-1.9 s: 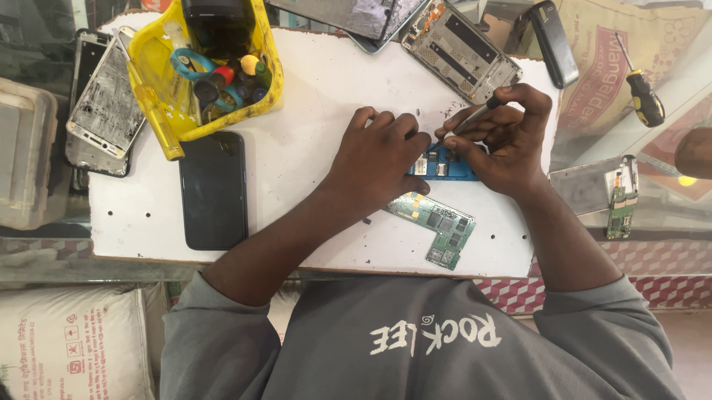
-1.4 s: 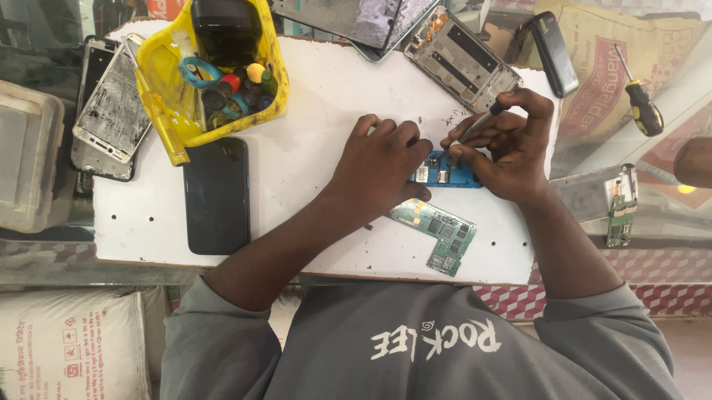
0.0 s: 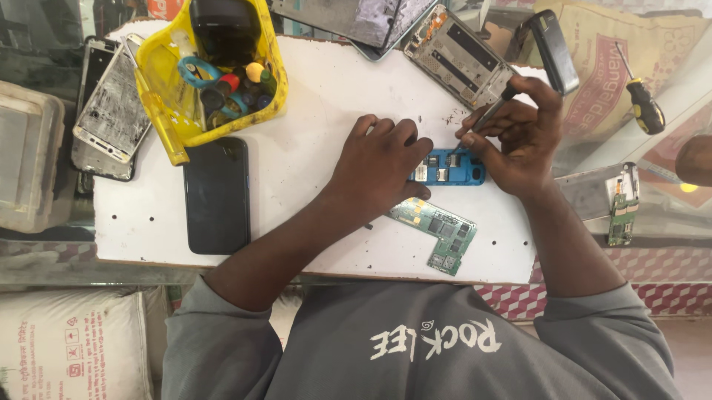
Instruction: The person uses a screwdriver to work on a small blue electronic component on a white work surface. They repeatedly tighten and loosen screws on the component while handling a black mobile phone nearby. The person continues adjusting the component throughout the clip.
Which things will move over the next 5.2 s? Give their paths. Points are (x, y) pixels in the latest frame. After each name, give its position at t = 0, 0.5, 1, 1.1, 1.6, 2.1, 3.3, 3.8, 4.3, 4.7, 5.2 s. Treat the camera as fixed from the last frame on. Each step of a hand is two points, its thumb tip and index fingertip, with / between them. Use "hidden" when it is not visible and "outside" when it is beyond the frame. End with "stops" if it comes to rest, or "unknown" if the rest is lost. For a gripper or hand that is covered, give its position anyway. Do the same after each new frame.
slim gray precision screwdriver with black cap: (486, 116) (485, 116) (491, 111) (486, 118) (491, 115) (477, 129) (464, 138) (473, 133) (473, 131) (470, 136) (466, 137)
right hand: (471, 132)/(517, 80) (470, 137)/(509, 83) (472, 133)/(514, 79) (472, 139)/(507, 84) (474, 134)/(516, 78) (466, 150)/(501, 95) (453, 159)/(486, 104) (460, 153)/(496, 96) (461, 152)/(494, 94) (458, 157)/(488, 99) (454, 158)/(482, 102)

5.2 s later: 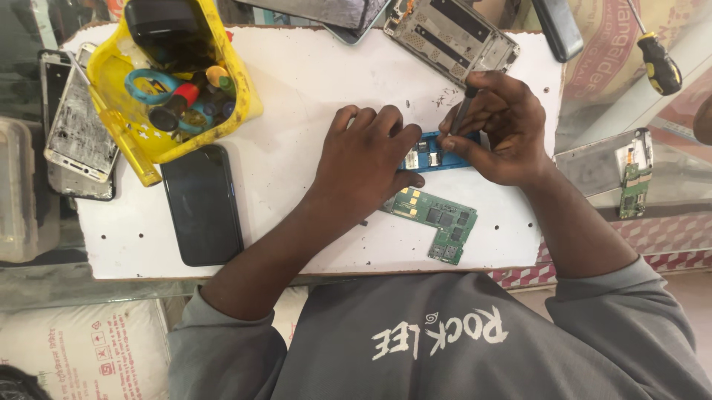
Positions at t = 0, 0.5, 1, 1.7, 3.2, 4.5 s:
slim gray precision screwdriver with black cap: (459, 116) (473, 101) (479, 94) (478, 96) (463, 106) (456, 113)
right hand: (450, 139)/(475, 77) (456, 122)/(499, 57) (463, 116)/(507, 53) (465, 113)/(505, 49) (446, 125)/(491, 70) (444, 131)/(474, 75)

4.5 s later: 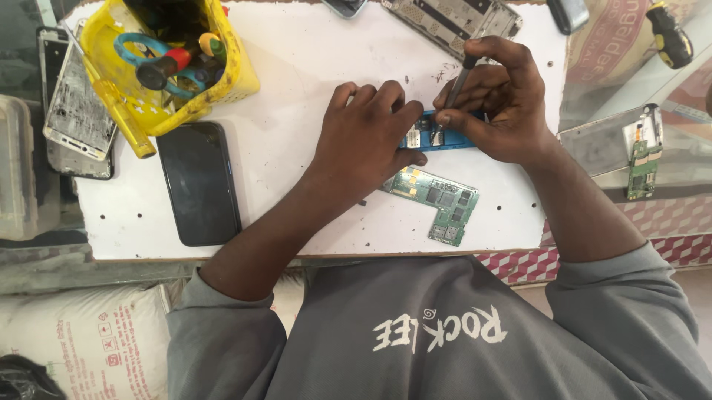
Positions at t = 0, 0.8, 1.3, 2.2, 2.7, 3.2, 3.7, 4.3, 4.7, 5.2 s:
slim gray precision screwdriver with black cap: (456, 88) (459, 84) (460, 83) (463, 83) (464, 82) (478, 64) (481, 64) (475, 71) (483, 64) (489, 63)
right hand: (445, 109)/(474, 46) (446, 109)/(475, 41) (450, 107)/(468, 38) (453, 104)/(476, 34) (454, 102)/(483, 33) (463, 84)/(507, 18) (462, 80)/(515, 11) (459, 87)/(502, 18) (465, 83)/(518, 14) (468, 82)/(518, 14)

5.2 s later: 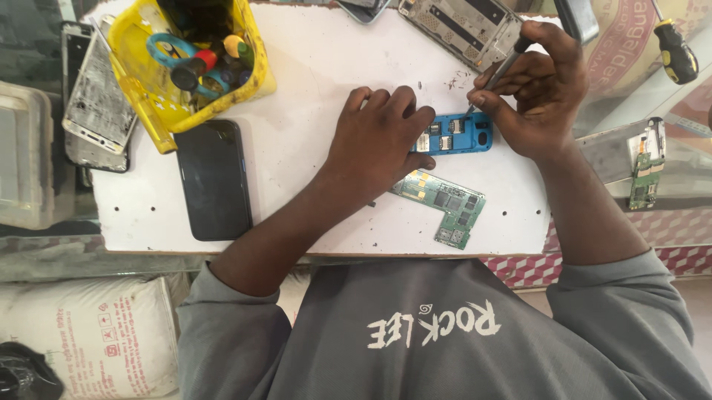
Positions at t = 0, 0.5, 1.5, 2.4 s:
right hand: (478, 91)/(530, 28) (479, 91)/(530, 27) (479, 94)/(524, 47) (478, 93)/(522, 37)

